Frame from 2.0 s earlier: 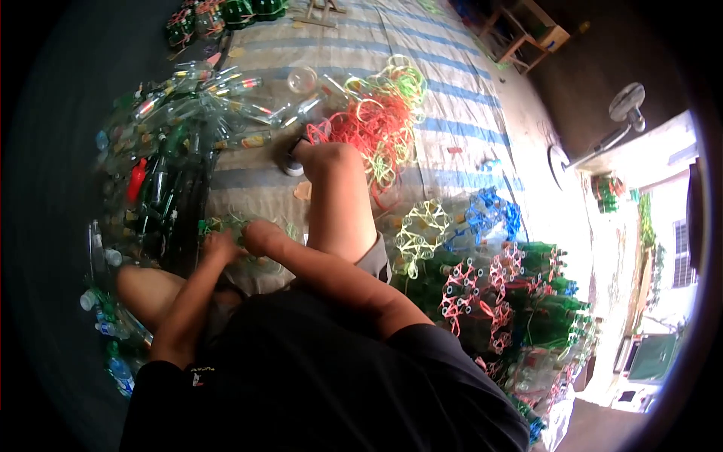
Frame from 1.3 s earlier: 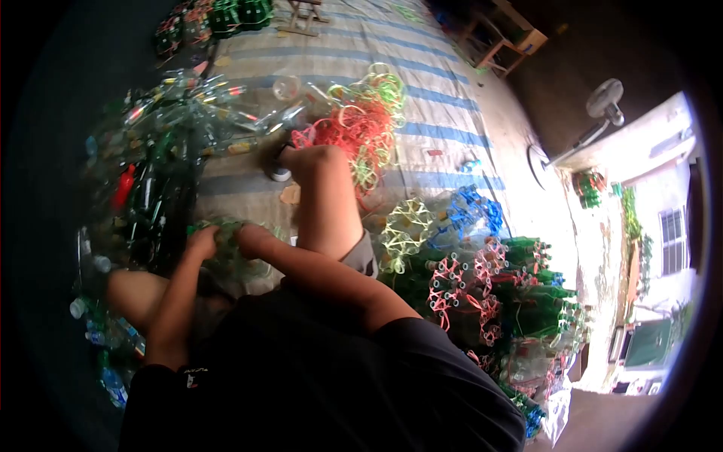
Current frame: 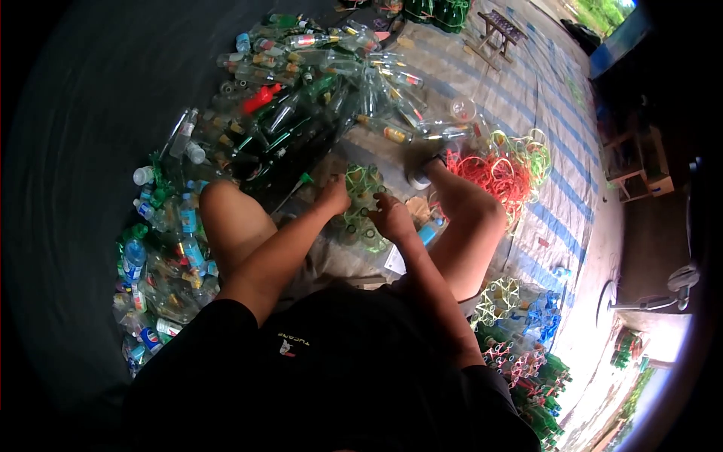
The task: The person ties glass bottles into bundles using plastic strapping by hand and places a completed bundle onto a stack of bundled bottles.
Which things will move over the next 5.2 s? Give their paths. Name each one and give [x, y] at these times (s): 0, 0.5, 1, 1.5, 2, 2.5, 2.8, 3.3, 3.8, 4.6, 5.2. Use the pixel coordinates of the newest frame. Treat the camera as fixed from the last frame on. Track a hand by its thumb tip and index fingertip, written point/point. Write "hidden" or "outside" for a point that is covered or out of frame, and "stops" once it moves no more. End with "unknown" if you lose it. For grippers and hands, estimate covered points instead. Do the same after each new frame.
bundle of clear glass bottles tied with green strapping: [359, 207] [363, 208] [384, 214] [405, 221] [430, 236] [433, 247] [440, 260] [441, 263] [447, 257] [446, 244] hidden
left hand: [344, 195]/[340, 176] [347, 198]/[341, 175] [359, 209]/[350, 209] [372, 245]/[367, 238] [386, 263]/[388, 254] [382, 256]/[387, 246] [381, 255]/[389, 245] [358, 243]/[367, 238] [338, 172]/[353, 157] [284, 167]/[289, 161] [286, 162]/[290, 158]
right hand: [370, 212]/[376, 194] [501, 179]/[497, 173] [407, 223]/[406, 225] [401, 226]/[403, 231] [438, 242]/[438, 251] [445, 265]/[440, 273] [455, 276]/[449, 285] [453, 281]/[450, 288] [444, 281]/[452, 261] [433, 262]/[436, 259] [432, 266]/[434, 259]

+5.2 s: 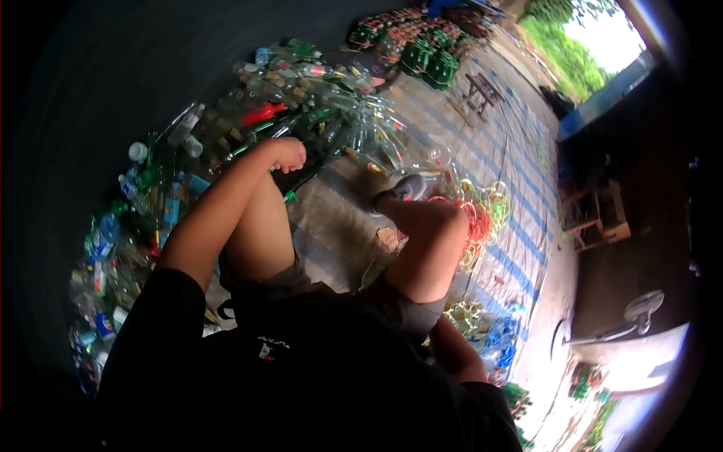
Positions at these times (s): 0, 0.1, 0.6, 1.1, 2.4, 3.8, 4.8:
left hand: [297, 168]/[300, 166] [300, 167]/[303, 166] [284, 169]/[287, 167] [279, 163]/[280, 165] [364, 225]/[362, 229] [374, 219]/[372, 227] [301, 169]/[300, 170]
right hand: [403, 284]/[405, 279] [404, 286]/[405, 279] [426, 268]/[423, 261] [427, 193]/[420, 187] [448, 196]/[443, 194] [452, 200]/[449, 203] [451, 204]/[448, 202]

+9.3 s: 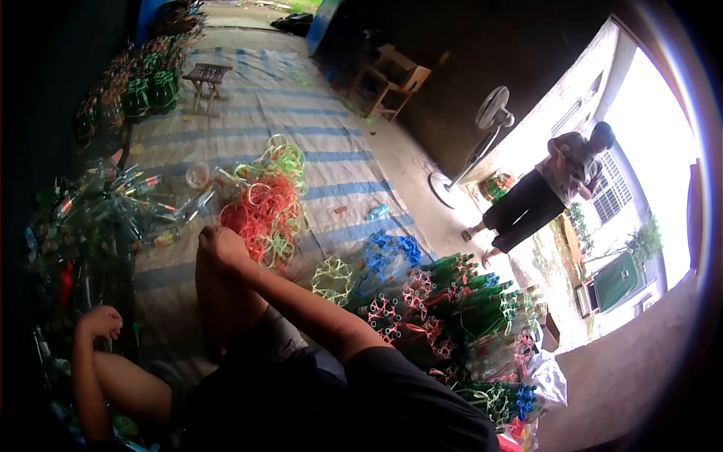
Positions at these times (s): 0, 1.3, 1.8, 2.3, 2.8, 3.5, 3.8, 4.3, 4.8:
bundle of clear glass bottles tied with green strapping: hidden hidden hidden hidden [264, 297] [231, 278] [231, 279] [382, 262] [422, 337]
left hand: [118, 325]/[119, 325] [112, 323]/[112, 323] [109, 311]/[107, 318] [112, 316]/[111, 317] [113, 319]/[113, 319] [114, 328]/[114, 326] [114, 327]/[114, 325] [134, 324]/[134, 325] [141, 317]/[140, 317]
right hand: [205, 236]/[211, 238] [222, 252]/[212, 258] [239, 297]/[237, 300] [242, 306]/[241, 305] [243, 300]/[243, 299] [242, 267]/[240, 264] [266, 251]/[260, 243] [439, 243]/[432, 224] [467, 323]/[459, 317]

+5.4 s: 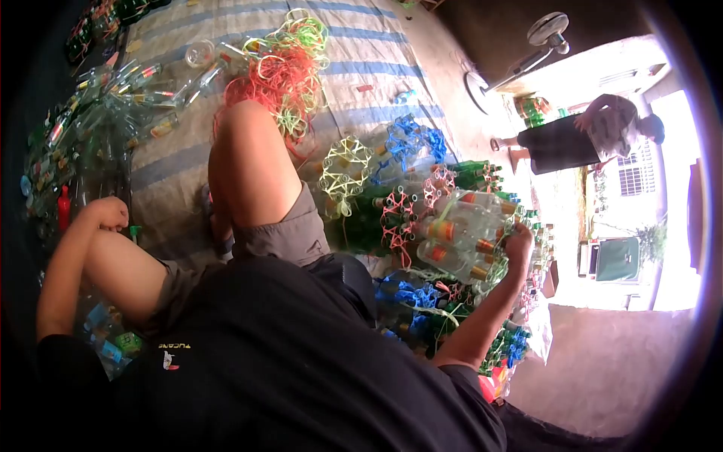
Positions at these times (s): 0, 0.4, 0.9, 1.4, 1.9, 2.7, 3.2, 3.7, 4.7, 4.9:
bundle of clear glass bottles tied with green strapping: [469, 236] [479, 237] [477, 231] [480, 230] [482, 229] [493, 237] stops
left hand: [123, 225]/[121, 228] [121, 227]/[121, 227] [123, 220]/[123, 221] [124, 221]/[123, 222] [123, 221]/[122, 221] [109, 231]/[108, 230] [89, 277]/[91, 274] [129, 224]/[132, 222] [129, 219]/[129, 213] [122, 217]/[125, 214]
right hand: [510, 236]/[509, 227] [509, 235]/[510, 225] [500, 217]/[504, 209] [508, 222]/[509, 206] [518, 214]/[521, 203] [266, 86]/[259, 84] [175, 110]/[177, 113] [196, 106]/[200, 108] [224, 196]/[225, 192] [226, 189]/[230, 186]

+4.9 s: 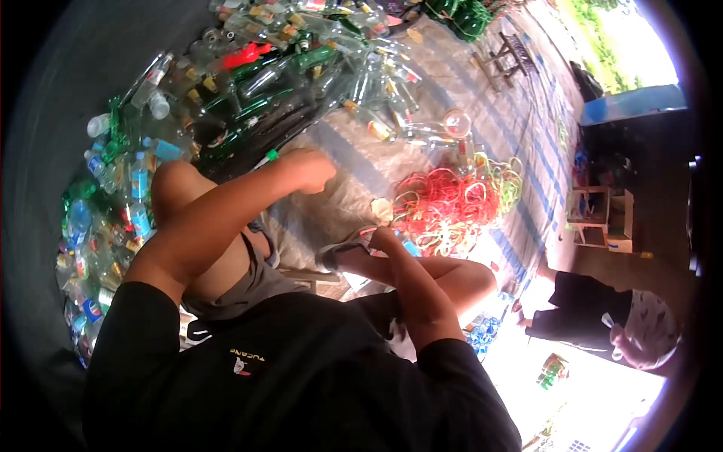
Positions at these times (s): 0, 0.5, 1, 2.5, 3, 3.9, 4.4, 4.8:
red plastic strap: [371, 231] [512, 199] hidden hidden hidden hidden hidden hidden
left hand: [317, 182]/[318, 181] [319, 185]/[324, 182] [310, 179]/[316, 168] [280, 188]/[280, 172] stops
right hand: [371, 239]/[375, 239] [524, 195]/[534, 195] [354, 247]/[359, 236] [348, 262]/[357, 254] [347, 271]/[356, 258] [356, 280]/[362, 261] [354, 284]/[359, 261] [350, 276]/[355, 256]

